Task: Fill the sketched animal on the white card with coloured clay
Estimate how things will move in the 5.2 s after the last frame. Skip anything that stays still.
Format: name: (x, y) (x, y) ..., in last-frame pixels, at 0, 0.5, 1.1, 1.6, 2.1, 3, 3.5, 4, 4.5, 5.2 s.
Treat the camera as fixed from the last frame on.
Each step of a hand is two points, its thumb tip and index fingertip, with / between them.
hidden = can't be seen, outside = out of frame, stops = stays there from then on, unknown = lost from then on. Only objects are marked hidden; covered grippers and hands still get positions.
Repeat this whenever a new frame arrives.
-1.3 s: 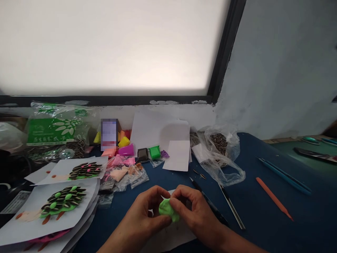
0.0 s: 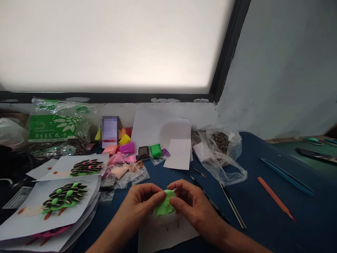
light green clay piece: (165, 202) (170, 207) (168, 209) (169, 212) (171, 211) (170, 211) (169, 211) (169, 211) (170, 210) (170, 213)
left hand: (170, 190)/(166, 202) (155, 187)/(158, 189) (153, 192)/(160, 195) (155, 217)/(164, 195) (156, 230)/(167, 194) (154, 232)/(167, 193) stops
right hand: (168, 197)/(167, 194) (171, 195)/(171, 203) (173, 200)/(171, 205) (174, 200)/(171, 204) (186, 197)/(171, 198) (175, 225)/(164, 219) (172, 224)/(162, 221) (168, 228)/(161, 215) (170, 232)/(162, 217) (170, 228)/(165, 227)

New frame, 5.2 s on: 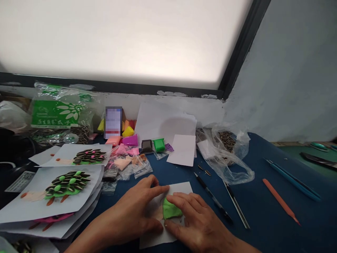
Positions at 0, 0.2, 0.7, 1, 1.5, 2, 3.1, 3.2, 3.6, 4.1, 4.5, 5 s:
left hand: (155, 225)/(170, 189) (156, 225)/(170, 188) (155, 224)/(170, 189) (158, 223)/(171, 188) (157, 224)/(170, 190) (157, 223)/(171, 189) (158, 225)/(171, 190) (157, 225)/(170, 188) (157, 226)/(166, 189) (159, 185)/(164, 190) (167, 210)/(177, 197) (166, 215)/(176, 198)
right hand: (173, 223)/(167, 222) (172, 226)/(166, 222) (173, 225)/(165, 218) (184, 226)/(173, 215) (182, 226)/(169, 216) (192, 222)/(179, 212) (198, 208)/(179, 201) (187, 200)/(175, 199) (172, 195)/(169, 198) (174, 195)/(169, 197) (173, 208)/(173, 209) (170, 207)/(174, 211)

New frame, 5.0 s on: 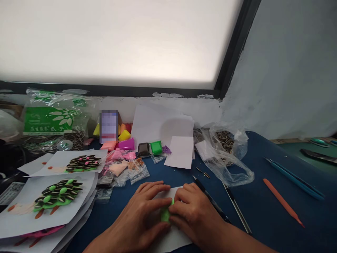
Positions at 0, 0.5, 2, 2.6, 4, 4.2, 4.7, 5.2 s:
left hand: (164, 222)/(174, 203) (163, 223)/(174, 204) (164, 230)/(176, 204) (167, 227)/(177, 205) (166, 233)/(176, 194) (150, 217)/(167, 186) (144, 202)/(161, 185) (152, 198)/(162, 194)
right hand: (168, 213)/(172, 217) (171, 211)/(172, 217) (174, 208)/(175, 214) (174, 211)/(173, 215) (174, 199)/(170, 202) (173, 202)/(171, 205) (166, 205)/(162, 210) (166, 207)/(165, 215)

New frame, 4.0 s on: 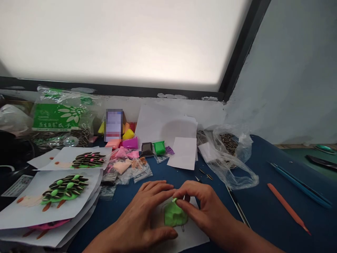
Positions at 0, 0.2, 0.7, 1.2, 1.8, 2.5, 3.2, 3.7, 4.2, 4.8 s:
left hand: (169, 233)/(179, 194) (153, 216)/(171, 186) (148, 201)/(165, 185) (155, 197)/(165, 194) (154, 195)/(166, 198) (154, 195)/(166, 198) (153, 197)/(166, 199) (152, 196)/(166, 199) (152, 201)/(162, 203) (151, 201)/(164, 207)
right hand: (178, 199)/(173, 202) (176, 203)/(174, 205) (169, 206)/(165, 210) (169, 207)/(168, 215) (178, 219)/(170, 215) (171, 221)/(169, 216) (174, 217)/(165, 212) (169, 214)/(168, 213) (178, 210)/(171, 213) (175, 217)/(169, 210)

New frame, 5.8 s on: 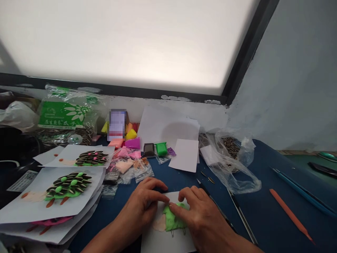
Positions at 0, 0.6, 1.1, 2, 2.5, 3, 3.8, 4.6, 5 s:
left hand: (151, 203)/(171, 206) (155, 198)/(172, 194) (156, 199)/(171, 200) (155, 200)/(172, 200) (176, 239)/(183, 199) (174, 242)/(181, 195) (174, 239)/(181, 191) (173, 236)/(178, 192) (180, 242)/(185, 205)
right hand: (182, 213)/(170, 207) (190, 214)/(176, 207) (182, 221)/(174, 211) (195, 213)/(177, 205) (194, 214)/(180, 210) (191, 214)/(181, 215) (192, 216)/(180, 216) (196, 216)/(182, 217) (195, 222)/(183, 222)

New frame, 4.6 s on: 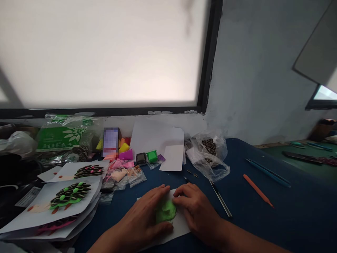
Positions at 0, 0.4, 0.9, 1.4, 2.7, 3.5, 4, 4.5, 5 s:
left hand: (166, 226)/(168, 189) (170, 226)/(174, 197) (170, 227)/(172, 196) (169, 229)/(174, 200) (166, 235)/(170, 187) (165, 242)/(168, 186) (165, 242)/(169, 189) unknown
right hand: (183, 204)/(171, 207) (182, 208)/(173, 211) (186, 214)/(171, 211) (186, 214)/(171, 207) (181, 222)/(166, 218) (171, 221)/(162, 217) (167, 225)/(157, 215) (163, 230)/(155, 216) (163, 214)/(156, 209)

